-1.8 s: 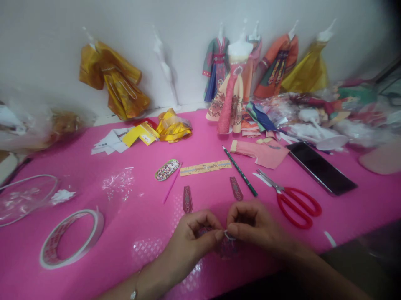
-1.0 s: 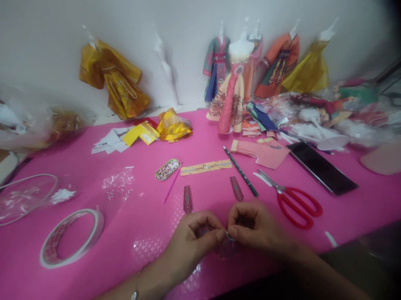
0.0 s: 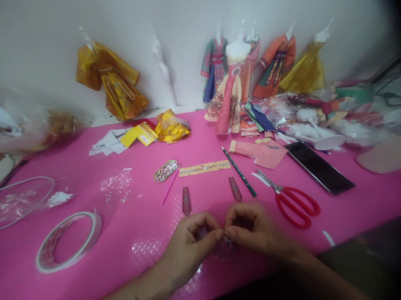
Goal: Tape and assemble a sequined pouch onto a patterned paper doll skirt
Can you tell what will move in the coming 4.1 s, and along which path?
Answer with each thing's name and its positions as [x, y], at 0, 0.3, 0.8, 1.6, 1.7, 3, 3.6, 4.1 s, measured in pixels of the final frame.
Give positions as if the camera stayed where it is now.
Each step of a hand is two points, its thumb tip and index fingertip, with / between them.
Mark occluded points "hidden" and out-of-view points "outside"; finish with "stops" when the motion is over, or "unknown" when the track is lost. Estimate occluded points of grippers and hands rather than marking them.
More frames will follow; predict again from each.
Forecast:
patterned paper skirt panel: [226, 244] [224, 244] [225, 244] [228, 241] [228, 241] [227, 239] [229, 232] [229, 228]
left hand: [230, 231]/[219, 241] [229, 229]/[217, 240] [231, 230]/[219, 243] [230, 232]/[223, 247] [228, 233]/[222, 247] [235, 242]/[225, 248] [229, 237]/[223, 243] [234, 239]/[220, 243]
right hand: [225, 233]/[229, 236] [224, 230]/[230, 234] [225, 229]/[230, 236] [226, 227]/[234, 236] [225, 227]/[236, 236] [223, 235]/[228, 241] [229, 225]/[232, 233] [223, 237]/[238, 234]

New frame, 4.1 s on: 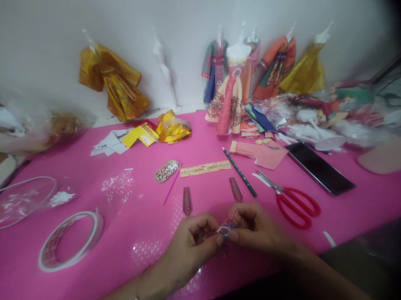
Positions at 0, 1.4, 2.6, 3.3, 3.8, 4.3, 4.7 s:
right hand: [224, 237]/[238, 234] [222, 243]/[233, 237] [222, 243]/[236, 238] [222, 244]/[235, 237] [223, 243]/[236, 238] [222, 245]/[235, 238] [224, 242]/[235, 239]

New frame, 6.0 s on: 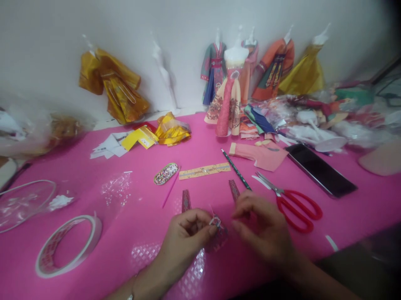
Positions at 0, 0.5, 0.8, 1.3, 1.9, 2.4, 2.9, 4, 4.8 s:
patterned paper skirt panel: [217, 233] [219, 232] [219, 232] [220, 233] [222, 228] [226, 231] [226, 243] [222, 205] [224, 211]
left hand: [223, 226]/[213, 234] [222, 225]/[215, 238] [224, 228]/[216, 240] [225, 229]/[217, 241] [227, 229]/[217, 237] [224, 235]/[216, 240] [228, 242]/[217, 246] [205, 210]/[203, 194] [229, 263]/[244, 249]
right hand: [232, 221]/[235, 222] [224, 227]/[224, 235] [223, 230]/[225, 238] [227, 229]/[228, 239] [231, 226]/[233, 234] [240, 217]/[245, 223] [246, 226]/[247, 229] [236, 210]/[237, 216] [243, 204]/[245, 211]

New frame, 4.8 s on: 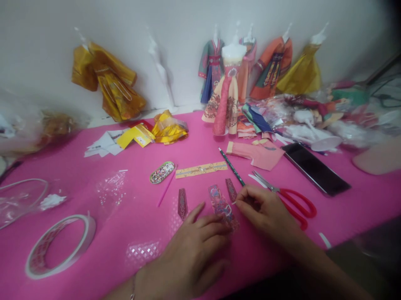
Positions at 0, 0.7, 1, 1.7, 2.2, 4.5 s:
left hand: [224, 262]/[239, 248] [215, 229]/[217, 233] [212, 229]/[214, 236] [219, 238]/[222, 244] [88, 191]/[95, 197] [220, 252]/[226, 235]
right hand: [239, 203]/[241, 209] [222, 227]/[224, 234] [223, 221]/[227, 230] [228, 206]/[234, 216] [228, 206]/[234, 217] unknown

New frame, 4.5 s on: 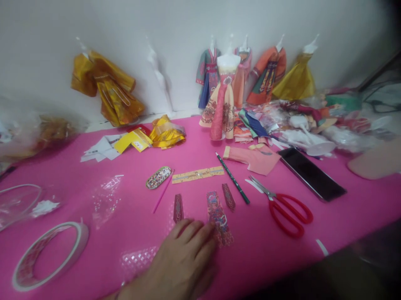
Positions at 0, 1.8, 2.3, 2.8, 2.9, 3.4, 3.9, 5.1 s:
pink pen tool: [164, 191] [164, 191] [164, 191] [164, 191] [164, 191] [164, 191] [164, 191] [196, 207]
left hand: [216, 261]/[222, 242] [214, 261]/[219, 243] [211, 257]/[217, 246] [214, 259]/[217, 246] [214, 259]/[217, 245] [212, 260]/[202, 269] [191, 232]/[188, 244] [171, 229]/[171, 237]

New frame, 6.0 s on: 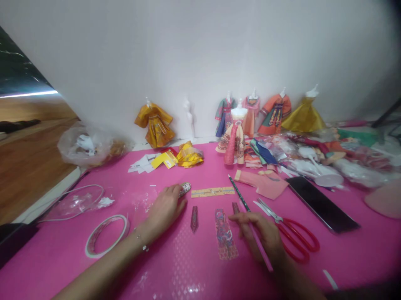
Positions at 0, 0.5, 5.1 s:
oval tray of sequins: [184, 188] [183, 191] [216, 246]
left hand: [184, 198]/[185, 192] [183, 196]/[181, 192] [211, 269]/[207, 233]
right hand: [243, 224]/[237, 222] [242, 224]/[238, 223] [226, 254]/[238, 247]

